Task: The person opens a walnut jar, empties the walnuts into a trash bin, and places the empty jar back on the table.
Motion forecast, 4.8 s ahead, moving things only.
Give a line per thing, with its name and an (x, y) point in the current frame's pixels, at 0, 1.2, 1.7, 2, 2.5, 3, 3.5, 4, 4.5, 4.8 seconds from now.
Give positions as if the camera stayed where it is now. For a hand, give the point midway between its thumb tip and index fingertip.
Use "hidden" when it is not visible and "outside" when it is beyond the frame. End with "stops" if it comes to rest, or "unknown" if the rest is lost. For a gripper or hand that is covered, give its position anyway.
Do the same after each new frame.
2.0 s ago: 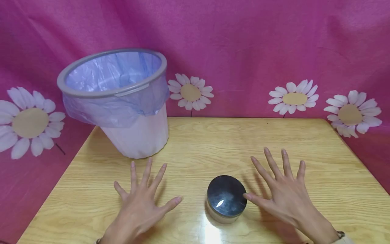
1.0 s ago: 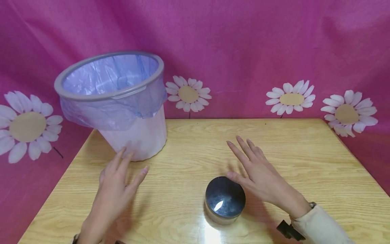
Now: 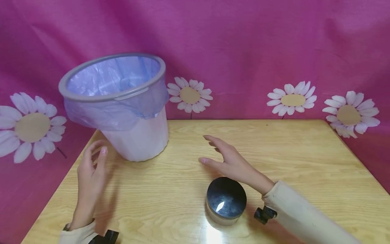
white trash bin with blue liner: (124, 110) (124, 110) (124, 110) (123, 110) (123, 110) (123, 110) (129, 110) (142, 111) (165, 109) (175, 108)
left hand: (111, 143) (103, 133) (106, 127) (104, 127) (103, 122) (104, 124) (108, 124) (121, 124) (144, 125) (155, 125)
right hand: (205, 147) (166, 131) (164, 128) (163, 128) (162, 125) (161, 124) (162, 122) (172, 126) (191, 120) (201, 120)

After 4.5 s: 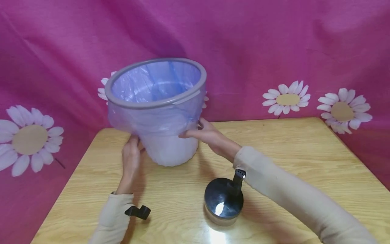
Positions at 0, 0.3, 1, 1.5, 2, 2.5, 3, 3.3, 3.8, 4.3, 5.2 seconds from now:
white trash bin with blue liner: (161, 115) (172, 113) (195, 111) (208, 110) (216, 110) stops
left hand: (142, 131) (153, 130) (173, 129) (184, 130) (188, 129) (186, 138) (195, 169) (195, 176) (213, 192) (222, 195) (225, 188)
right hand: (188, 124) (198, 124) (218, 122) (229, 121) (236, 121) (239, 128) (234, 163) (232, 180) (238, 198) (228, 200) (226, 196)

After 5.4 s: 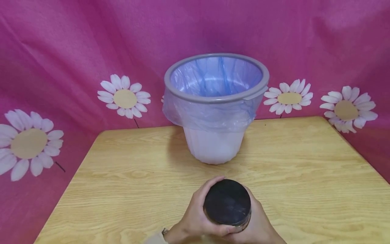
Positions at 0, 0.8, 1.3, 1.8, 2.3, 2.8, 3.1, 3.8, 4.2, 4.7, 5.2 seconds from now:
walnut jar with black lid: (228, 204) (232, 214) (232, 213) (228, 205) (228, 205) (230, 209) (230, 210) (230, 212) (231, 211) stops
left hand: (229, 196) (237, 212) (235, 214) (229, 202) (232, 199) (236, 208) (235, 209) (236, 210) stops

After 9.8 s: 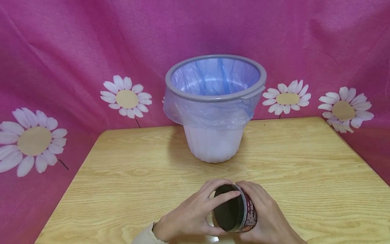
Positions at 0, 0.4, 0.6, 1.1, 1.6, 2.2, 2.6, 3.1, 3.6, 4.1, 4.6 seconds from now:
walnut jar with black lid: (235, 208) (235, 208) (235, 208) (235, 208) (235, 208) (227, 195) (224, 191) stops
left hand: (235, 209) (236, 211) (236, 211) (236, 211) (236, 210) (229, 195) (227, 192) (226, 192) stops
right hand: (236, 203) (235, 203) (234, 203) (234, 203) (235, 203) (229, 189) (225, 187) stops

